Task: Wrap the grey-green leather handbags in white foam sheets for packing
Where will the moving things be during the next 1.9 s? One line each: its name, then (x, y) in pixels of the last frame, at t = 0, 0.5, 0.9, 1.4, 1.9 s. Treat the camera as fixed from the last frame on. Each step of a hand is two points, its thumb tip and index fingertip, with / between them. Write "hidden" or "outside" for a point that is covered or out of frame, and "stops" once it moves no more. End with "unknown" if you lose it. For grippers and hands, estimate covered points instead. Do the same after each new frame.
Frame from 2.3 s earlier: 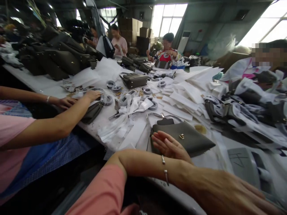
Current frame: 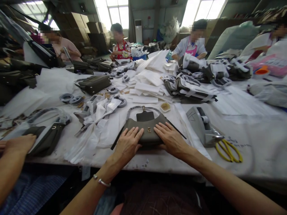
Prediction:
left hand: (139, 142)/(144, 130) (145, 149)/(148, 138) unknown
right hand: (159, 142)/(153, 130) (152, 136)/(149, 130) (148, 134)/(148, 138) (152, 147)/(147, 130) (147, 142)/(147, 129)

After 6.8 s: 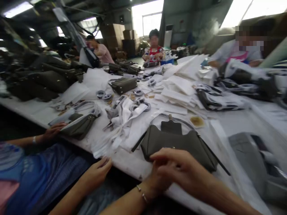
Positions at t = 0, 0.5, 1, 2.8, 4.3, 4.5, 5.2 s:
bunch of white wrapping strips: (120, 125) (120, 125) (120, 125) hidden (130, 123) (134, 121) (134, 124)
left hand: (154, 176)/(152, 165) (184, 168)/(181, 158) (182, 165)/(181, 158) (123, 109)/(119, 113) (178, 157)/(178, 154) (178, 157)/(177, 156) (179, 165)/(177, 163)
right hand: (166, 170)/(159, 162) (192, 156)/(184, 149) (169, 146)/(167, 147) unknown

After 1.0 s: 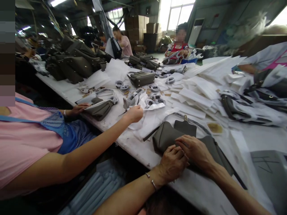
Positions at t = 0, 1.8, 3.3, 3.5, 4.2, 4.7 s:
bunch of white wrapping strips: (141, 115) hidden (144, 114) (148, 113) (147, 116) (149, 118)
left hand: (190, 163)/(188, 156) (141, 99)/(137, 102) (185, 155)/(185, 153) (185, 155)/(184, 154) (186, 162)/(184, 160) (151, 110)/(150, 110)

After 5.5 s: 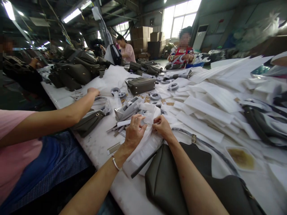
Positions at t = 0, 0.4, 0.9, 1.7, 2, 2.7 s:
bunch of white wrapping strips: (146, 134) (148, 132) (146, 132) (144, 135) (141, 133) (139, 134)
left hand: (146, 123)/(145, 118) (152, 132)/(150, 139) (146, 121)/(146, 121) (143, 123)/(147, 121) (134, 118)/(134, 110) (179, 202)/(184, 204)
right hand: (154, 126)/(156, 122) (154, 122)/(155, 120) (153, 123)/(152, 121) (154, 125)/(150, 125) (155, 126)/(149, 124) (211, 142)/(199, 133)

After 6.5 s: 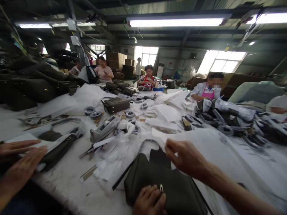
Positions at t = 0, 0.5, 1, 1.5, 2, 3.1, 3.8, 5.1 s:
white foam sheet: (191, 142) (162, 170) (163, 179) (162, 182) (165, 182) (167, 182) (166, 182) (164, 186)
left hand: (165, 206)/(165, 196) (164, 209)/(168, 197) outside/(168, 210) outside/(164, 214) (163, 210)/(168, 200) (162, 209)/(166, 201) outside/(164, 202) (160, 198)/(165, 195)
right hand: (166, 147)/(168, 153) (175, 200)/(170, 183) outside/(166, 200) (170, 211)/(159, 197) (175, 213)/(160, 198) (171, 202)/(163, 193) (169, 201)/(162, 195) (169, 187)/(161, 184)

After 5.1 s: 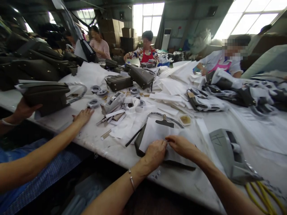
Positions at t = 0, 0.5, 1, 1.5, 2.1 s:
left hand: (162, 148)/(165, 146) (163, 136)/(162, 137) (160, 131)/(157, 131) stops
right hand: (169, 141)/(163, 140) (165, 132)/(163, 133) (163, 131)/(163, 133) (165, 128)/(166, 130) (173, 123)/(168, 123)

